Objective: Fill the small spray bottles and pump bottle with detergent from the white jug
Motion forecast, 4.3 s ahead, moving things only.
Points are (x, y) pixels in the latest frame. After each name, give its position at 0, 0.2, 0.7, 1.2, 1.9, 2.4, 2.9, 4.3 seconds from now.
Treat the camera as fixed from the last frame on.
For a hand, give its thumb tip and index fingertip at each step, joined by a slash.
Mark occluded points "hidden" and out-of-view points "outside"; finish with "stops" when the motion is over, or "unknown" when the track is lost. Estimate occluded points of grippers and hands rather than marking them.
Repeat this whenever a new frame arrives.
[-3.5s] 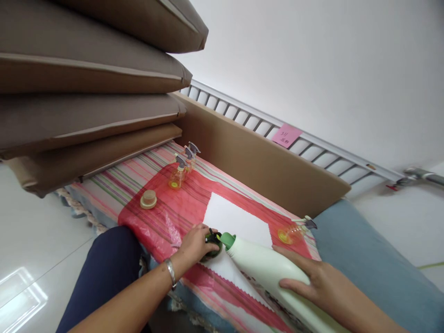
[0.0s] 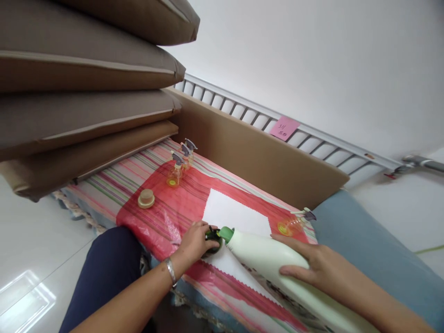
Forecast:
white detergent jug: (280, 270) (285, 272) (271, 227) stops
dark green round bottle: (214, 241) (214, 240) (214, 240) (224, 227) (225, 238) (224, 237) (224, 237) (227, 240)
black pump head: hidden hidden (207, 232) (210, 210) (218, 222) (228, 182) (246, 194) (223, 216)
left hand: (218, 245)/(218, 228) (216, 243)/(216, 227) (214, 242)/(217, 228) (219, 217)/(218, 209) (225, 229)/(224, 218) (245, 184)/(240, 183) (262, 195)/(256, 197) (231, 232)/(228, 213)
right hand: (282, 263)/(274, 235) (290, 251)/(291, 231) (288, 228)/(299, 225) (280, 239)/(294, 234) (273, 287)/(271, 273) (258, 288)/(254, 275) (258, 300)/(255, 285) unknown

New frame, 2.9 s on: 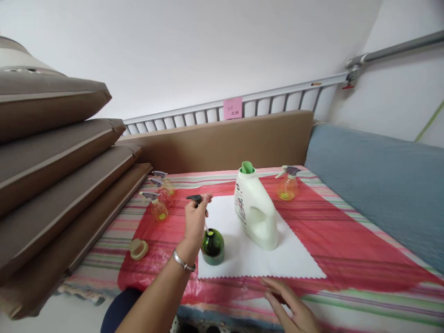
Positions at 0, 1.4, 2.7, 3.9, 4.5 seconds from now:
black pump head: (197, 201) (206, 226) (214, 226) stops
left hand: (208, 193)/(211, 196) (219, 237)/(211, 220) (220, 249)/(211, 229) stops

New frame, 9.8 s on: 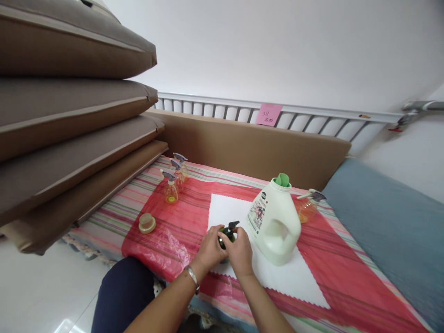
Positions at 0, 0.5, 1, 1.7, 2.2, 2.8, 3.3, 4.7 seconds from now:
white detergent jug: (275, 219) (275, 219) (275, 219) (275, 219) (275, 219) (275, 219) (275, 219) (292, 213)
dark green round bottle: (224, 240) (225, 240) (226, 246) (272, 270) (339, 241) (316, 228) (318, 230) (331, 229)
black pump head: (232, 226) (234, 225) (248, 217) (308, 248) (364, 228) (328, 212) (328, 214) (331, 214)
white cloth: (262, 265) (262, 265) (262, 265) (262, 265) (262, 265) (262, 265) (262, 265) (293, 238)
left hand: (227, 246)/(225, 226) (230, 250)/(224, 224) (209, 232)/(228, 236) (237, 251)/(237, 238) (221, 259)/(219, 243) (221, 259)/(220, 243) (214, 248)/(212, 236) (234, 233)/(235, 231)
right hand: (223, 229)/(230, 230) (226, 228)/(230, 228) (238, 226)/(236, 223) (304, 245)/(295, 243) (348, 223)/(347, 220) (321, 211)/(322, 209) (326, 214)/(327, 210) (296, 219)/(299, 226)

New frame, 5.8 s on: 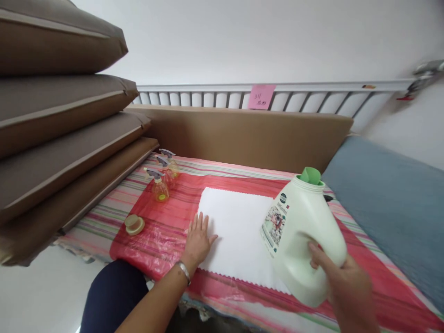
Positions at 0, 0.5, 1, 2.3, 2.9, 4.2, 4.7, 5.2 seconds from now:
white detergent jug: (302, 235) (308, 243) (306, 229) (297, 237) (244, 220) (230, 219) stops
white cloth: (244, 236) (246, 238) (251, 241) (244, 235) (221, 235) (256, 236) stops
clear yellow spray bottle: (161, 191) (161, 191) (161, 191) (161, 191) (161, 191) hidden (158, 187) (192, 271)
grey and white trigger spray head: (154, 174) (154, 174) (154, 174) (154, 174) (154, 174) hidden (152, 172) (162, 230)
left hand: (214, 235)/(206, 218) (223, 239)/(212, 220) (236, 241)/(225, 221) (217, 249)/(210, 228) (189, 248)/(188, 243) unknown
right hand: (309, 246)/(319, 263) (315, 252)/(324, 268) (310, 241)/(317, 255) (296, 244)/(301, 259) (241, 227)/(246, 239) unknown

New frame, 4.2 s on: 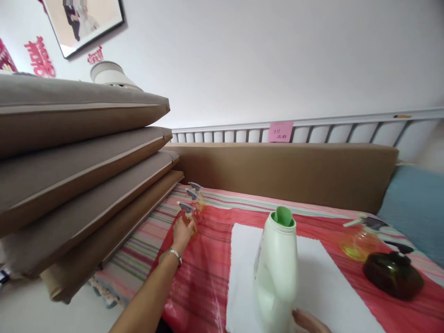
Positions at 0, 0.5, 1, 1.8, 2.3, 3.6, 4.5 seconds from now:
clear yellow spray bottle: hidden (187, 220) outside outside outside outside (254, 327)
grey and white trigger spray head: hidden (183, 205) (218, 275) (259, 302) (242, 302) (224, 282) (222, 288)

